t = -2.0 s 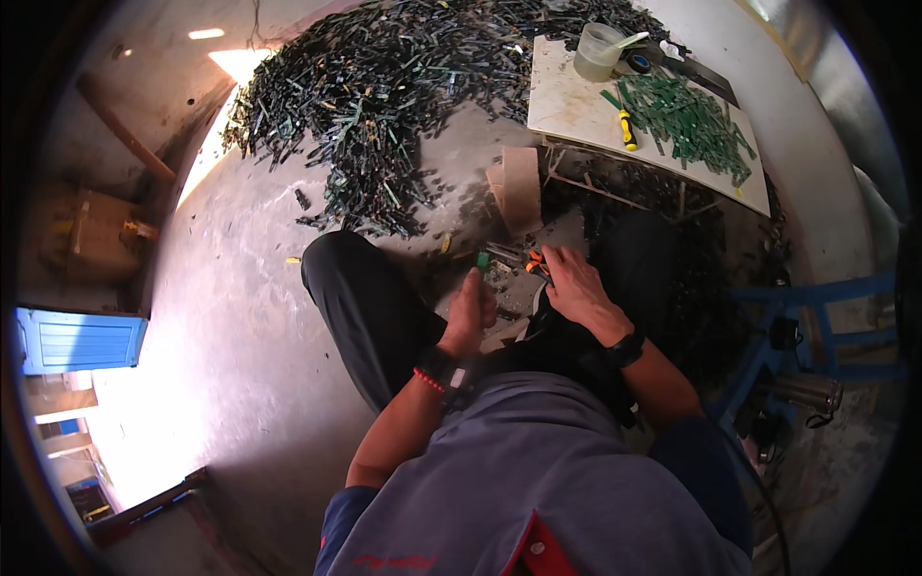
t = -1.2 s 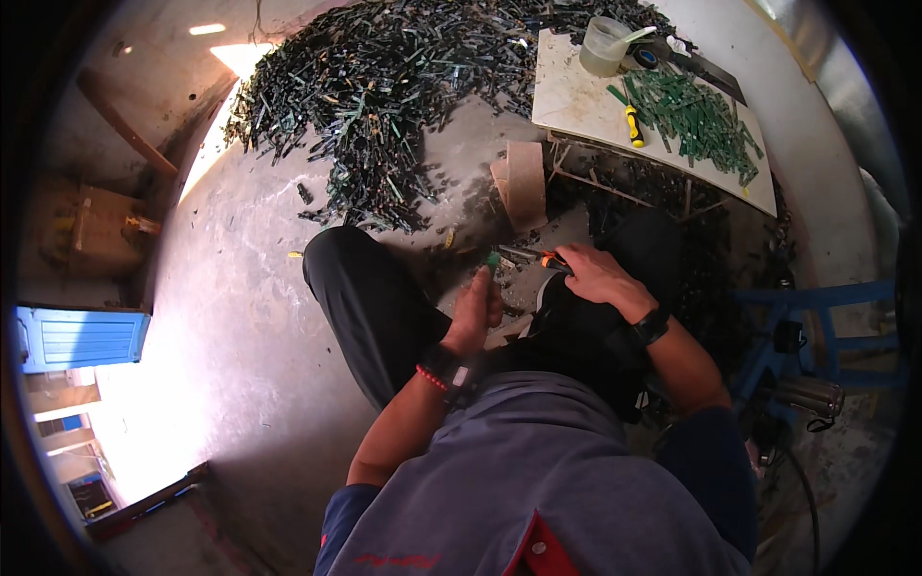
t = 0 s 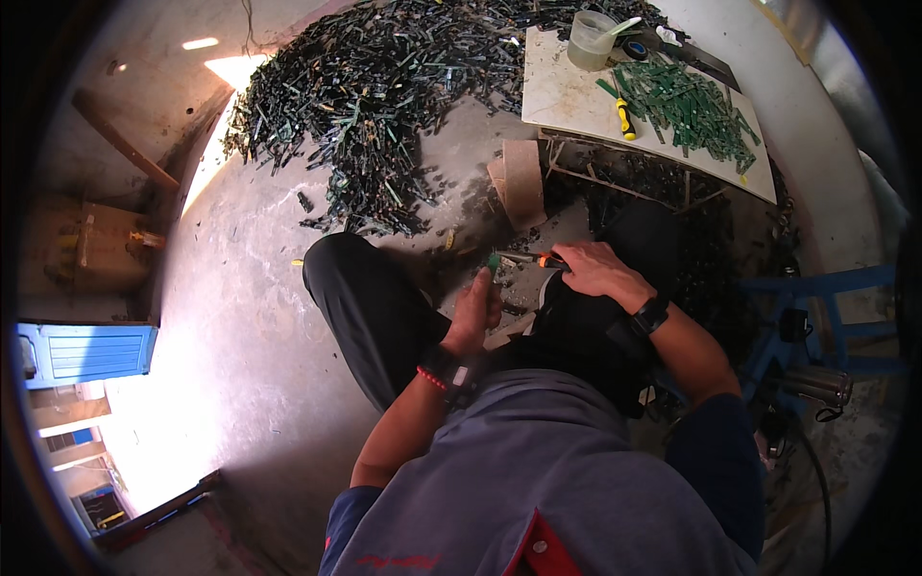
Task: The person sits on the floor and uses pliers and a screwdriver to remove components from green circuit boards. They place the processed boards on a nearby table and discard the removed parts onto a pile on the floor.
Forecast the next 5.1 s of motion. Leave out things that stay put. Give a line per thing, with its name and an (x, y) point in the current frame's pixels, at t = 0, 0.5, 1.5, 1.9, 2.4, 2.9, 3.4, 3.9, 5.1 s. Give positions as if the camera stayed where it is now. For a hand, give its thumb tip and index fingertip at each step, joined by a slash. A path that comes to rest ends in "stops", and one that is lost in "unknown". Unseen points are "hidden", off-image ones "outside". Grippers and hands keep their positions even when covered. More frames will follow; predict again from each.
orange and black pliers: (543, 261) (540, 256) (540, 261) (533, 261) (529, 284) (535, 266) (533, 265) (538, 264) (563, 234)
right hand: (568, 274)/(564, 259) (572, 255)/(561, 240) (569, 272)/(556, 248) (561, 269)/(552, 248) (551, 306)/(537, 309) (560, 279)/(561, 269) (560, 277)/(558, 268) (563, 276)/(563, 264) (577, 256)/(579, 238)

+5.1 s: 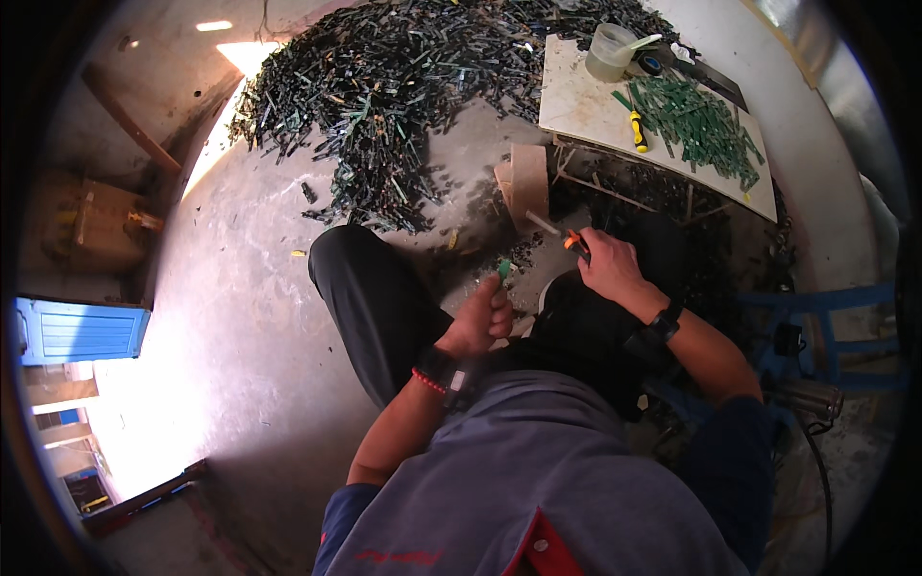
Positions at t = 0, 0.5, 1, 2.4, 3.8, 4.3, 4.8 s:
orange and black pliers: (569, 239) (548, 262) (546, 279) (551, 260) (542, 268) stops
right hand: (582, 261)/(585, 244) (575, 276)/(569, 257) (569, 302)/(567, 299) (570, 276)/(573, 254) (552, 290)/(559, 278) stops

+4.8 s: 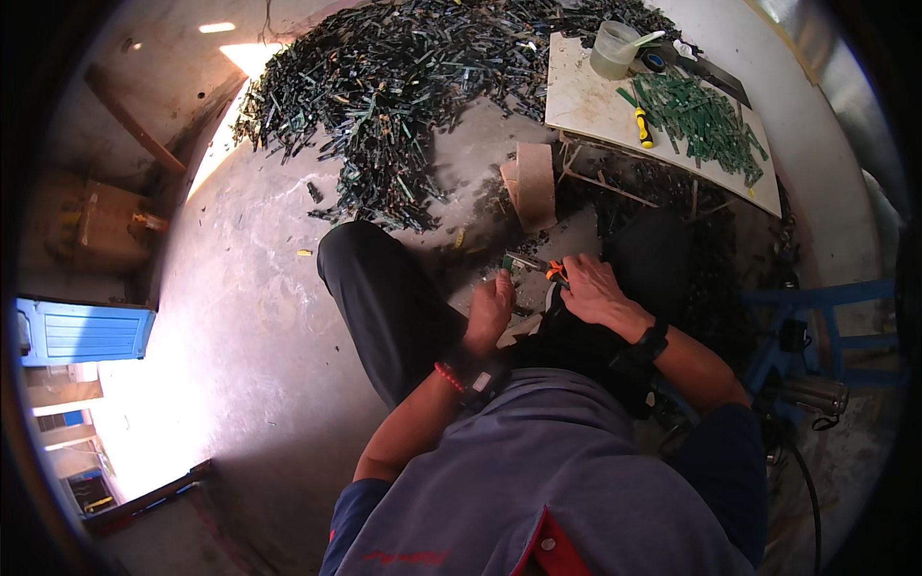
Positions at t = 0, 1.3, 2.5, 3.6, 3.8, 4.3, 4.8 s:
orange and black pliers: (550, 269) (547, 273) (541, 285) (567, 247) (547, 246) (550, 227) (561, 216)
green circuit board strip: (506, 264) (506, 265) (508, 254) (505, 260) (507, 266) (523, 270) (528, 263)
right hand: (566, 290)/(572, 272) (563, 289)/(570, 277) (540, 305)/(542, 317) (566, 269)/(570, 277) (540, 263)/(545, 277) (537, 247)/(535, 243) (545, 235)/(545, 230)

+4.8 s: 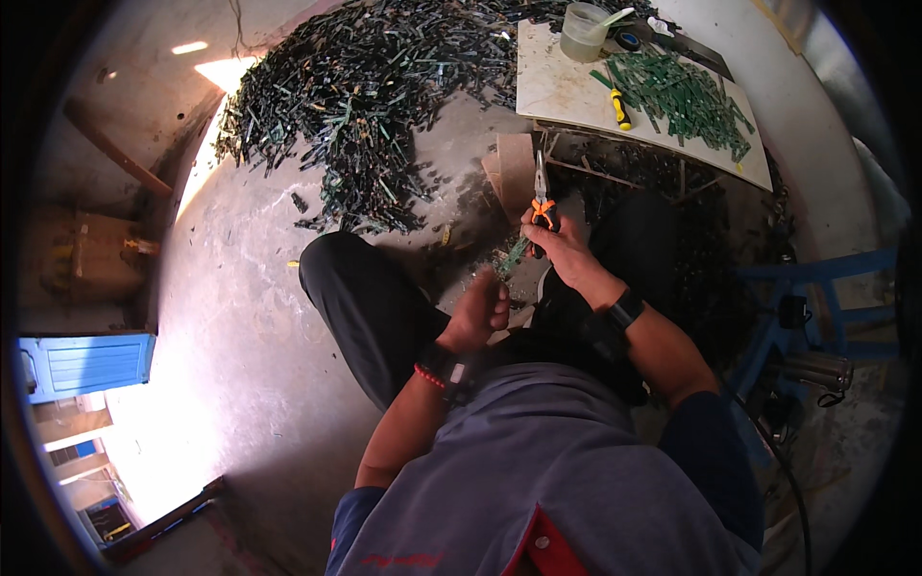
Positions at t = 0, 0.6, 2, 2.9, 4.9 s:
orange and black pliers: (542, 207) (543, 223) (520, 289) (520, 291) (529, 287)
left hand: (489, 267)/(500, 296) (487, 266)/(491, 287) (482, 263)/(484, 284) unknown
right hand: (526, 228)/(526, 223) (536, 234)/(540, 245) (525, 317)/(519, 309) (526, 321)/(519, 316) (547, 314)/(541, 311)

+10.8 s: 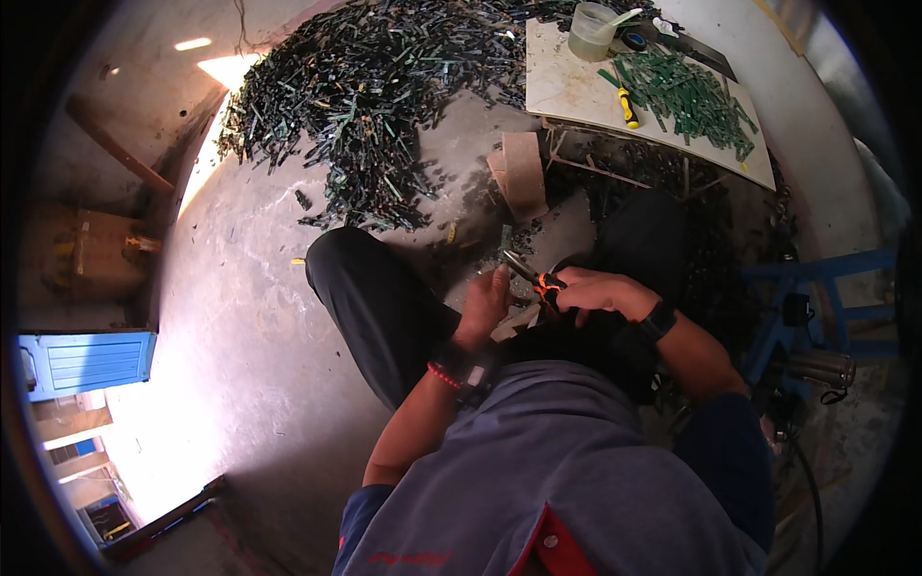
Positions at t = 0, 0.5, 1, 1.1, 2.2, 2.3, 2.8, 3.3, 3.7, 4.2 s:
orange and black pliers: (539, 282) (537, 276) (534, 274) (534, 274) (539, 267) (537, 268) (597, 152) (597, 94) (612, 94) (615, 100)
green circuit board strip: (506, 245) (505, 244) (499, 241) (501, 241) (508, 236) (506, 238) (487, 227) (483, 238) (482, 236) (491, 187)
left hand: (503, 265)/(507, 292) (508, 272)/(499, 288) (506, 268)/(497, 285) (505, 269)/(498, 286) (509, 266)/(497, 281) (506, 266)/(494, 277) (478, 250)/(482, 279) (475, 257)/(483, 285) (473, 258)/(479, 284) (482, 206)/(486, 235)
right hand: (558, 309)/(551, 307) (564, 297)/(564, 287) (560, 300)/(560, 292) (558, 300)/(559, 291) (564, 290)/(572, 289) (560, 296)/(560, 286) (588, 176)/(595, 182) (592, 107)/(610, 108) (606, 107)/(631, 109) (631, 30)/(657, 28)

